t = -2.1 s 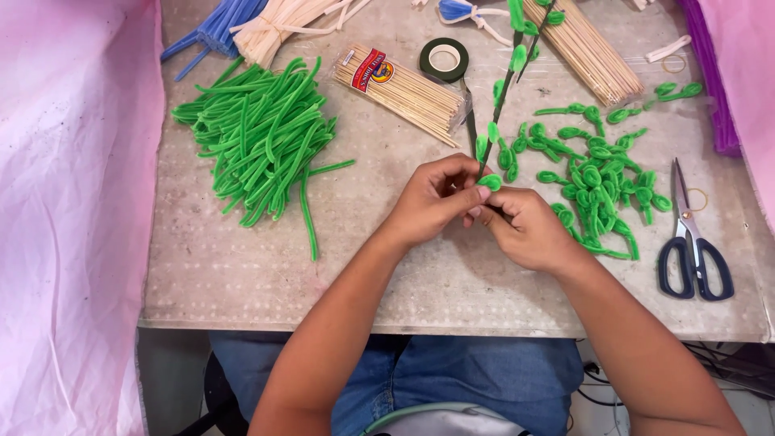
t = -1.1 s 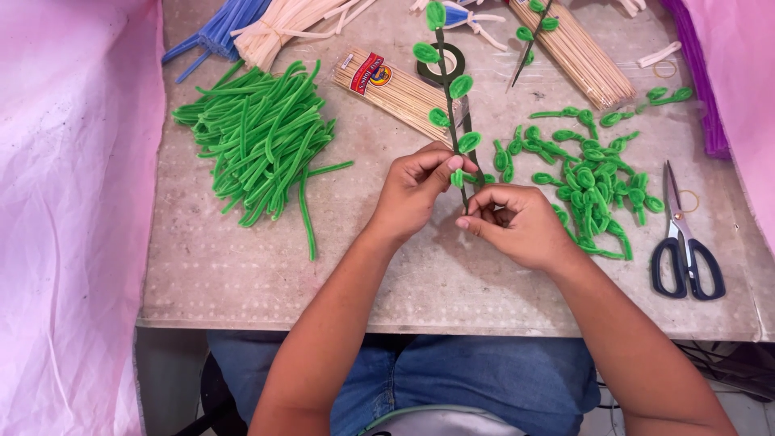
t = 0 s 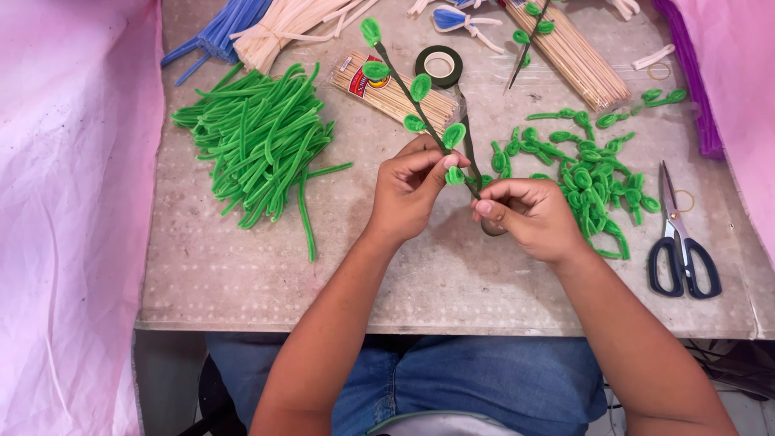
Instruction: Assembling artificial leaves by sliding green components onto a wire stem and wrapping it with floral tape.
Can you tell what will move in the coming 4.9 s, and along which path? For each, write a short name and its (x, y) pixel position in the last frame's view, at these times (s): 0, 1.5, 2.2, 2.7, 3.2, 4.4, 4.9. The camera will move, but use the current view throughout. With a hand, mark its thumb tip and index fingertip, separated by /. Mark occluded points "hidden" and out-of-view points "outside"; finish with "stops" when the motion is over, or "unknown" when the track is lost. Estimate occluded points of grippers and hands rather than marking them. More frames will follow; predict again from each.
taped stem with green leaves: (421, 115) (551, 46) (548, 37) stops
left hand: (453, 157)/(463, 160) (465, 164)/(469, 180) (498, 226)/(427, 90) (338, 142)/(457, 95) (356, 131)/(461, 101) (370, 138)/(456, 96) (374, 135)/(454, 93)
right hand: (477, 211)/(476, 210) (553, 74)/(562, 107) (492, 169)/(491, 157) (511, 172)/(497, 162) (513, 167)/(504, 158) (431, 256)/(426, 186) (453, 232)/(455, 198)

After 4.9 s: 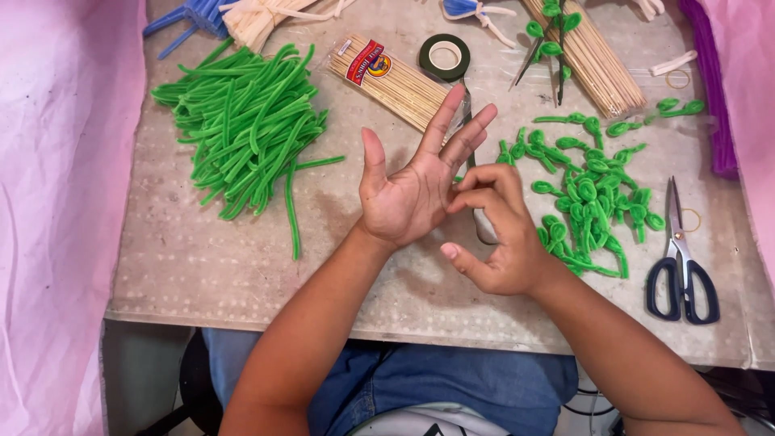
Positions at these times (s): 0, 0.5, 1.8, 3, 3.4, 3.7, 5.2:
dark green floral tape roll: (444, 56) (444, 56) (444, 56) (453, 51) (464, 48) (464, 48) (406, 3)
left hand: (367, 133)/(460, 91) (373, 132)/(464, 93) (404, 137)/(475, 130) (410, 120)/(417, 103) (474, 190)/(485, 170) (506, 203)/(522, 178) (424, 2)/(414, 28)
right hand: (446, 246)/(451, 208) (446, 249)/(454, 231) (484, 207)/(473, 190) (502, 198)/(504, 171) (495, 187)/(494, 142) (506, 184)/(499, 172) unknown

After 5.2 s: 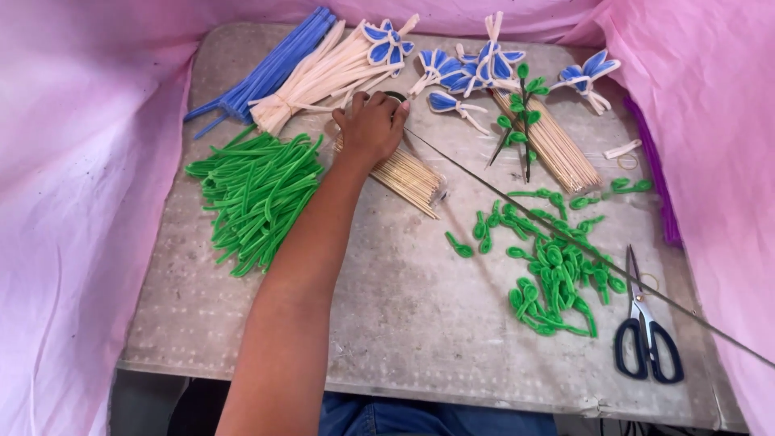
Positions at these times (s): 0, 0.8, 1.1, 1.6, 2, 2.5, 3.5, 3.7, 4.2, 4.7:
dark green floral tape roll: (394, 101) (377, 109) (381, 110) (389, 104) stops
wooden skewer: hidden hidden hidden hidden hidden (439, 212) (547, 188) (562, 235) (400, 255) (406, 259)
skewer pack with red label: (400, 173) (400, 173) (400, 173) (380, 164) (384, 162) stops
left hand: (406, 102)/(400, 118) (455, 104)/(439, 92) (294, 181)/(314, 136) (433, 217)/(439, 203) (425, 224)/(432, 207) (419, 222)/(429, 205) (391, 187)/(398, 182) (388, 185)/(396, 194) (428, 204)/(442, 210) (428, 207)/(438, 211)

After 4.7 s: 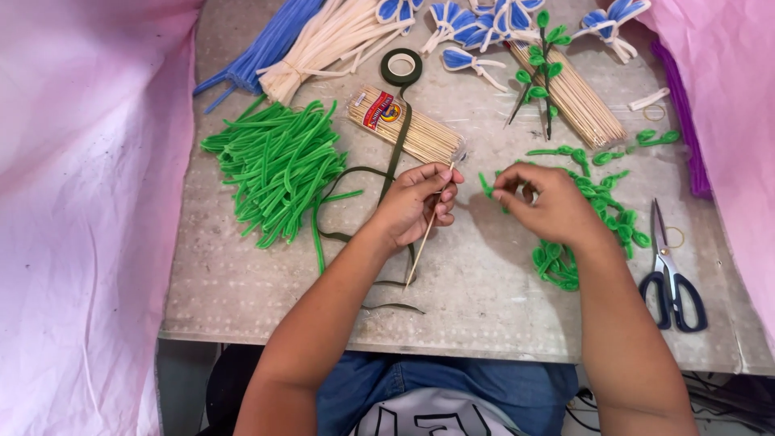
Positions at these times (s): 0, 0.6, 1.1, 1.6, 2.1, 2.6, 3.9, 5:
wooden skewer: (429, 226) (427, 230) (426, 232) (426, 232) (425, 232) (426, 231) (434, 238) (446, 254)
green pipe-cleaner leaf: hidden hidden hidden hidden hidden hidden (582, 177) (503, 202)
green pipe-cleaner leaf: hidden hidden (541, 211) (503, 221) stops
left hand: (450, 172)/(460, 176) (447, 175)/(456, 179) (448, 178)/(458, 181) (449, 179)/(459, 182) (448, 178)/(457, 180) (451, 178)/(459, 181) (467, 188)/(474, 192) (489, 209)/(494, 221)
right hand: (499, 194)/(494, 184) (568, 173)/(570, 173) (546, 218)/(544, 207) (570, 205)/(578, 193) (568, 222)/(572, 203) (605, 207)/(614, 198) (584, 184)/(584, 154) (503, 196)/(500, 188)

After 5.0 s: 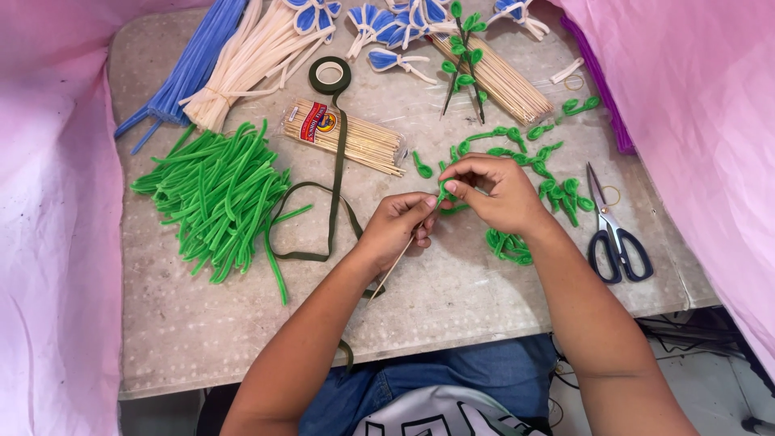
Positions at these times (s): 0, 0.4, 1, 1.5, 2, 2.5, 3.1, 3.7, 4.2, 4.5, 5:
wooden skewer: (402, 252) (401, 254) (311, 219) (293, 216) (315, 210) (335, 219) (355, 227) (354, 228) (357, 227) (362, 227) (366, 227)
green pipe-cleaner leaf: (444, 191) (444, 190) (292, 129) (265, 127) (321, 136) (401, 177) (434, 194) (429, 191) (435, 192) (437, 194) (430, 188)
left hand: (435, 200)/(442, 211) (437, 203)/(445, 212) (304, 154)/(327, 159) (280, 148)/(297, 153) (326, 158)/(344, 167) (380, 186)/(381, 180) (404, 194)/(405, 192) (406, 197)/(404, 188) (405, 196)/(411, 179) (405, 199)/(413, 196) (405, 198)/(413, 200)
right hand: (443, 186)/(439, 178) (444, 183)/(440, 177) (385, 273)/(382, 258) (428, 213)/(430, 207) (383, 263)/(385, 260) (421, 211)/(423, 204) (422, 199)/(419, 194) (416, 195)/(414, 187) (424, 197)/(422, 192) (425, 200)/(424, 195) (423, 196)/(421, 182)

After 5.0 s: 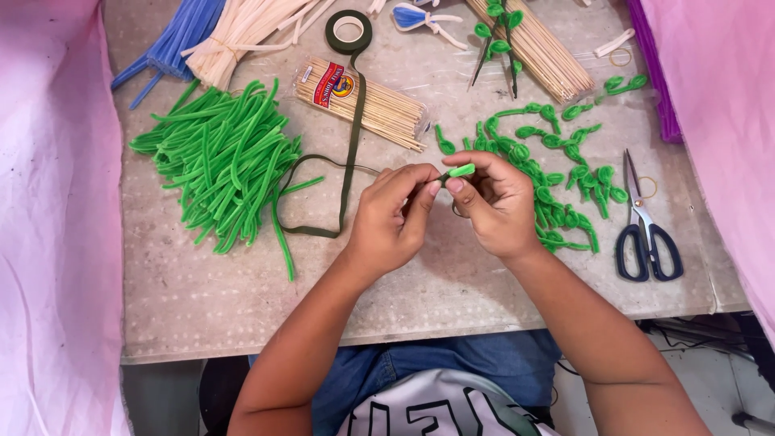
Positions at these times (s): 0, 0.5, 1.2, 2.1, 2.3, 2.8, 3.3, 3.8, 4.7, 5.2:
wooden skewer: (387, 211) (392, 218) (405, 231) (416, 226) (411, 225) (413, 218) (415, 221) (403, 221) (415, 222) (403, 219)
green pipe-cleaner leaf: (460, 171) (460, 168) (460, 177) (466, 165) (467, 164) (460, 158) (455, 156) (461, 164) (470, 171) (472, 171)
left hand: (434, 180)/(442, 184) (437, 182)/(446, 191) (447, 193)/(453, 210) (448, 192)/(459, 201) (446, 190)/(454, 201) (444, 182)/(454, 189) (448, 183)/(447, 185) (437, 177)/(449, 191) (455, 190)/(470, 185) (452, 190)/(452, 177)
right hand: (450, 178)/(449, 162) (455, 178)/(456, 180) (457, 187)/(459, 189) (462, 183)/(456, 187) (465, 183)/(463, 183) (462, 179)/(459, 180) (456, 170)/(454, 172) (459, 172)/(459, 173) (459, 177)/(463, 178) (459, 178)/(458, 179)

